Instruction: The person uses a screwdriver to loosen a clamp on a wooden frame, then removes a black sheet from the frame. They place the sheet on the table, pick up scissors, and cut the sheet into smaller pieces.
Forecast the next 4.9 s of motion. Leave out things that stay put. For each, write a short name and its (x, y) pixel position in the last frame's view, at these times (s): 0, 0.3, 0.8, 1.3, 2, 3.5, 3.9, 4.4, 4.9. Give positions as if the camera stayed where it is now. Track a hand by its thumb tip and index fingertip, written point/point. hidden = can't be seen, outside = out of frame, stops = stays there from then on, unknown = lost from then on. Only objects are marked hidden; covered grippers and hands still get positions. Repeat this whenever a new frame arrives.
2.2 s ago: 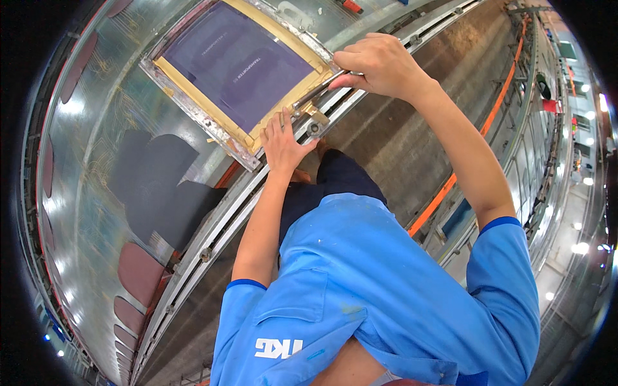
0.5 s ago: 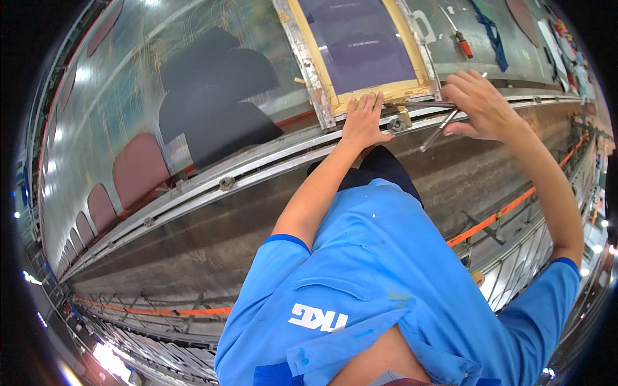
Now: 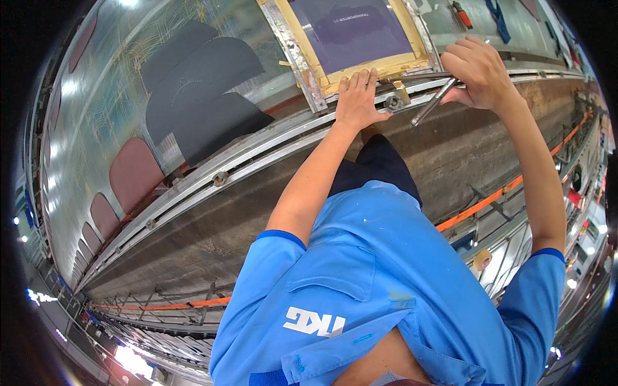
printing screen frame with purple mesh and TRANSPORTER text: (351, 35) (338, 23) (337, 9) (350, 28) stops
metal T-handle socket wrench: (444, 85) (435, 85) (427, 96) (508, 7) (471, 23) (483, 24) stops
left hand: (388, 114)/(372, 70) (387, 115)/(371, 71) (384, 114)/(375, 72) (377, 122)/(380, 86) (289, 72)/(269, 66) (351, 34)/(321, 16) (352, 35)/(321, 20) (352, 37)/(313, 20) (351, 41)/(313, 24)
right hand: (439, 100)/(451, 63) (427, 92)/(448, 68) (430, 92)/(435, 77) (513, 20)/(512, 13) (484, 30)/(474, 12) (367, 26)/(371, 2) (366, 34)/(372, 8) (366, 32)/(371, 8) (361, 34)/(372, 10)

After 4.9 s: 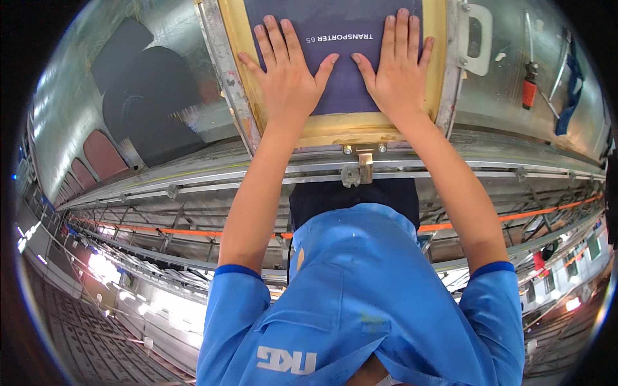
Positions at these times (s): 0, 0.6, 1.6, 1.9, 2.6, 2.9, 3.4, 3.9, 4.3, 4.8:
printing screen frame with purple mesh and TRANSPORTER text: (338, 48) (338, 48) (340, 37) (338, 30) (336, 13) (333, 11) (341, 16) (378, 40) (255, 30) (124, 98)
left hand: (336, 62)/(283, 27) (332, 50)/(288, 20) (251, 132)/(249, 125) (255, 126)/(248, 119) (257, 144)/(250, 124) (247, 125)/(243, 116) (241, 117)/(243, 111) (213, 130)/(219, 114) (238, 109)/(249, 105) (212, 126)/(230, 112)
right hand: (356, 54)/(391, 19) (355, 55)/(386, 22) (448, 121)/(450, 112) (439, 121)/(441, 117) (433, 137)/(434, 115) (436, 130)/(435, 109) (439, 122)/(435, 111) (466, 177)/(457, 147) (390, 352)/(413, 310) (266, 377)/(235, 360)

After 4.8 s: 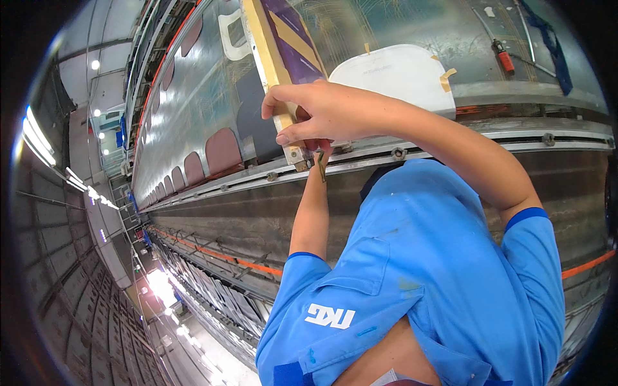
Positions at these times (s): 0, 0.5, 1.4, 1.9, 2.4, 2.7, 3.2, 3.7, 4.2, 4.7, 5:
printing screen frame with purple mesh and TRANSPORTER text: (285, 58) (289, 56) (251, 79) (271, 109) (270, 113) (275, 122) (280, 127) (275, 116) stops
red-handled screwdriver: (500, 51) (500, 51) (439, 94) (360, 168) (354, 171) (344, 167) (331, 162) (354, 128) (395, 152) (391, 156) (391, 157)
left hand: (312, 126)/(324, 127) (262, 123)/(248, 108) (267, 130)/(238, 104) (257, 135)/(234, 108) (243, 131)/(226, 107) (248, 134)/(227, 106) (250, 133)/(231, 105) (244, 143)/(219, 122) (229, 154)/(212, 143) (236, 158)/(223, 147) (236, 157)/(224, 146)
right hand: (282, 140)/(277, 119) (272, 140)/(249, 114) (443, 94)/(433, 83) (378, 176)/(355, 150) (366, 168)/(354, 166) (354, 144)/(346, 184) (343, 160)/(326, 153) (367, 136)/(362, 124) (400, 157)/(397, 144) (397, 160)/(398, 150) (397, 162)/(398, 152)

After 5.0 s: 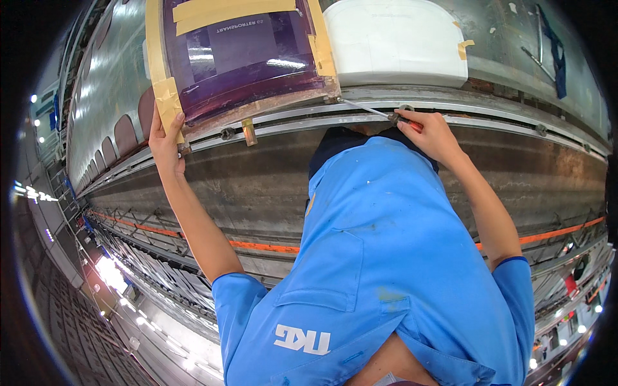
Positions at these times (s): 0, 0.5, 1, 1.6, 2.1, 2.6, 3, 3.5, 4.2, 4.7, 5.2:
printing screen frame with purple mesh and TRANSPORTER text: (241, 50) (244, 47) (245, 53) (241, 18) (352, 0) (429, 0) (401, 5) outside (383, 0) outside outside
red-handled screwdriver: (396, 119) (399, 106) (390, 105) (420, 83) outside outside outside (467, 3) (460, 11) (431, 48) (405, 53)
left hand: (182, 112)/(165, 100) (182, 110)/(165, 97) (183, 110)/(163, 99) (172, 97)/(153, 84) (405, 40)/outside (494, 88)/(481, 46) (431, 74)/(420, 57) (326, 68)/(315, 57) (399, 60)/(389, 28) (403, 61)/(394, 30) (393, 63)/(381, 35)
right hand: (403, 126)/(400, 113) (401, 97)/(404, 111) (386, 97)/(378, 98) (411, 93)/(420, 101) unknown

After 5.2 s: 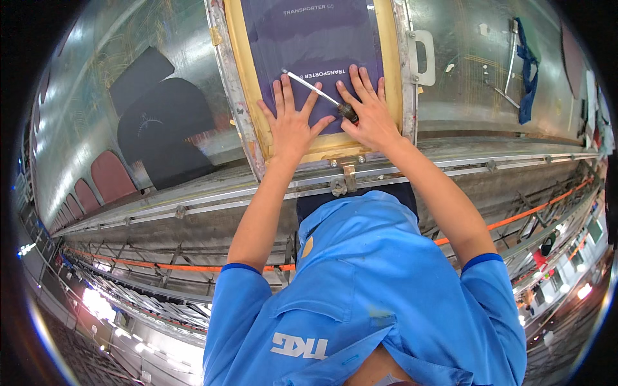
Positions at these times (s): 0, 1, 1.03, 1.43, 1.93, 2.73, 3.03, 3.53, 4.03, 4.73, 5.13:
red-handled screwdriver: (346, 111) (342, 115) (342, 114) (343, 116) (357, 134) (356, 100) (348, 106) (345, 109) (346, 108) (426, 136) (472, 129)
right hand: (346, 119)/(339, 84) (350, 127)/(338, 86) (351, 127)/(338, 86) (346, 122)/(337, 83) (353, 132)/(345, 106) (354, 107)/(348, 73) (349, 109)/(338, 73) (352, 117)/(339, 76) (356, 106)/(342, 69) (414, 131)/(418, 113) (456, 119)/(468, 113)

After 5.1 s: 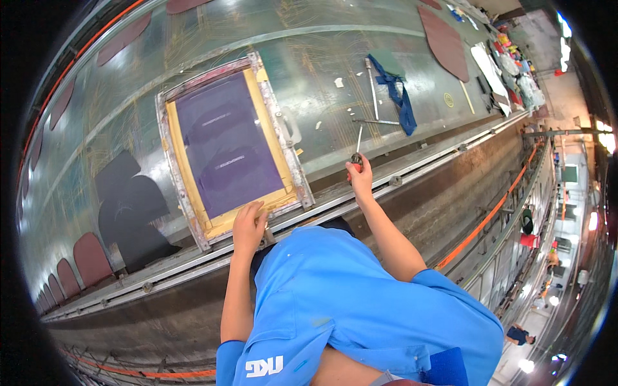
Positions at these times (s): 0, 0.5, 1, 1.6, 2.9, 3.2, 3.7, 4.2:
red-handled screwdriver: (356, 160) (390, 106) (372, 100) (372, 100) (372, 100) (372, 100) (372, 100) hidden
black fabric sheet with bird logo: (130, 205) (130, 205) (130, 205) (130, 205) (116, 291) (122, 275) (177, 311) (269, 365)
left hand: (264, 215)/(260, 204) (282, 238)/(276, 227) (290, 265)/(278, 259) (265, 331)/(265, 328) (105, 312)/(106, 278) (105, 290)/(108, 271) (163, 346)/(168, 326) outside/(275, 379)
right hand: (345, 163)/(356, 153) (383, 110)/(391, 104) (244, 168)/(237, 163) (167, 188)/(170, 182) (87, 296)/(88, 293) (104, 307)/(101, 272) (176, 353)/(185, 343) (255, 385)/(264, 380)

